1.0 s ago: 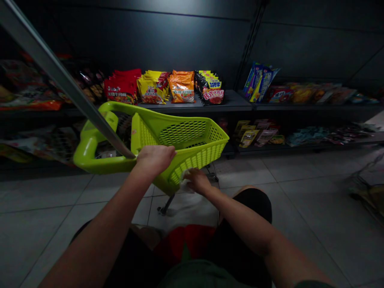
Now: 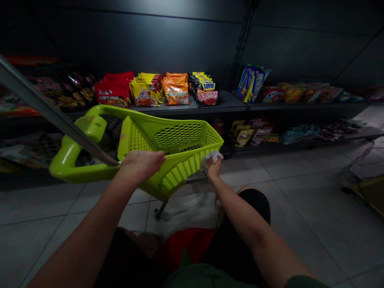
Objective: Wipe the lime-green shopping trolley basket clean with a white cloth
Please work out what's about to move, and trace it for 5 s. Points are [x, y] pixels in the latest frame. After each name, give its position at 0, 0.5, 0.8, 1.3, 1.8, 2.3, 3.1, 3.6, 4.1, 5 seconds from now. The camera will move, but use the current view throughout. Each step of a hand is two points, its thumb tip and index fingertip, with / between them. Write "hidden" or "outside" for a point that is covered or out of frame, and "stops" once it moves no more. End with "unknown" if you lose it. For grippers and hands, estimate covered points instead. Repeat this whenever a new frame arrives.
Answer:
lime-green shopping trolley: [159, 149] [157, 149] [157, 149] [149, 152] [151, 153] [151, 155] [146, 164] [140, 176] [162, 167] [181, 174]
white cloth: [211, 159] [214, 160] [194, 171] [213, 161] [200, 159] [182, 155] [166, 186] [195, 230] [159, 258] [164, 171]
left hand: [164, 159]/[158, 163] [163, 160]/[156, 163] [161, 160]/[155, 164] [153, 165]/[147, 169] [155, 164]/[148, 168] [154, 165]/[147, 167] [128, 164]/[121, 169] [111, 169]/[107, 178] [130, 150]/[116, 135] [145, 157]/[153, 140]
right hand: [208, 160]/[209, 156] [215, 157]/[216, 153] [199, 166]/[201, 161] [214, 158]/[213, 155] unknown

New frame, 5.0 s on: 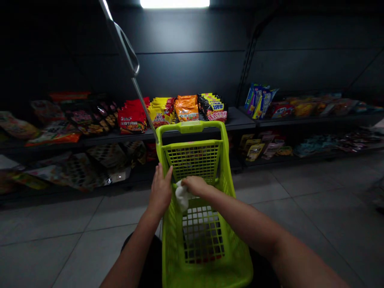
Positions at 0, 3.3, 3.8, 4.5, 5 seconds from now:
lime-green shopping trolley: [198, 200] [196, 203] [194, 209] [192, 206] [190, 206]
white cloth: [182, 196] [201, 211] [200, 220] [199, 217] [208, 215]
right hand: [185, 187]/[181, 185] [200, 198]/[198, 197] [200, 203]/[199, 201] [199, 202]/[196, 199] [207, 193]/[204, 193]

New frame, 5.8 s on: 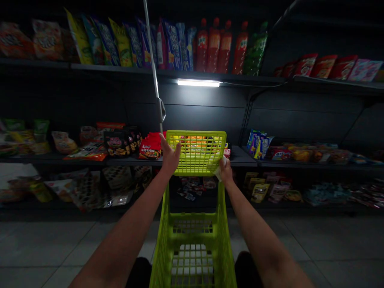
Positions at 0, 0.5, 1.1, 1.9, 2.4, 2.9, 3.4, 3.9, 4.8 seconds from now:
lime-green shopping trolley: [194, 218] [191, 210] [191, 214] [192, 218] [194, 218] [193, 216] [192, 214] [192, 212] [193, 208]
white cloth: [221, 167] [211, 159] [217, 154] [184, 170] [202, 173] [204, 173] [182, 156] [179, 149] [206, 134]
left hand: [181, 144]/[164, 132] [181, 183]/[182, 169] [181, 191]/[186, 178] [176, 187]/[169, 172] [178, 192]/[181, 179] stops
right hand: [221, 161]/[221, 160] [215, 151]/[217, 153] [215, 155]/[218, 150] [174, 185]/[169, 179] [201, 178]/[199, 174] [209, 183]/[206, 180] [178, 167]/[174, 163] [175, 159]/[172, 150] [200, 136]/[198, 136]

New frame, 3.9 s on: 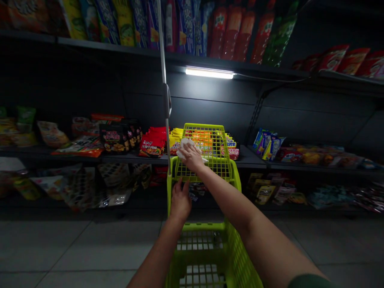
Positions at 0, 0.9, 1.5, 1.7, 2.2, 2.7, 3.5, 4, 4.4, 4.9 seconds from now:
white cloth: [187, 148] [218, 132] [221, 126] [229, 133] [200, 162] [197, 160] [208, 146] [223, 155] [185, 156] [217, 163]
right hand: [182, 159]/[179, 149] [211, 134]/[208, 133] [219, 131]/[213, 127] [226, 137]/[222, 131] [203, 170]/[196, 168] [192, 168]/[185, 165] [206, 155]/[202, 150] [221, 162]/[216, 158] [181, 168]/[180, 166] [219, 167]/[215, 165]

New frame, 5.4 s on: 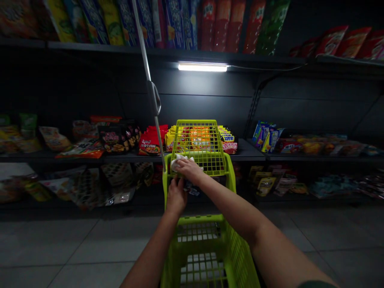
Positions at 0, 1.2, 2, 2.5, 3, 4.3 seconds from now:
lime-green shopping trolley: [199, 215] [202, 213] [203, 211] [197, 208] [200, 207] [207, 217]
white cloth: [179, 163] [224, 124] [216, 121] [177, 151] [189, 161] [235, 189]
right hand: [179, 172]/[177, 170] [224, 134]/[218, 131] [210, 130]/[208, 124] [176, 164]/[169, 162] [190, 172]/[185, 169] [243, 193]/[236, 185]

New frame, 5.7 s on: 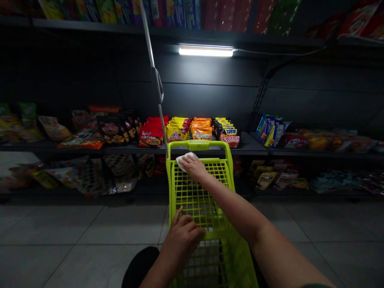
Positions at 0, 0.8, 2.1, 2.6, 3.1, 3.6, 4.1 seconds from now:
lime-green shopping trolley: [201, 216] [210, 220] [208, 222] [206, 223] [201, 228] [202, 231] [200, 235]
white cloth: [185, 159] [225, 173] [191, 176] [229, 183] [207, 192] [199, 201] [188, 212]
left hand: [201, 236]/[205, 232] [205, 240]/[210, 235] [203, 239]/[210, 235] [200, 241]/[207, 236] [193, 240]/[183, 209] [194, 244]/[174, 212] [192, 245]/[167, 217]
right hand: [184, 167]/[180, 162] [225, 175]/[223, 171] [181, 184]/[179, 176] [224, 184]/[219, 182] [206, 195]/[200, 192] unknown

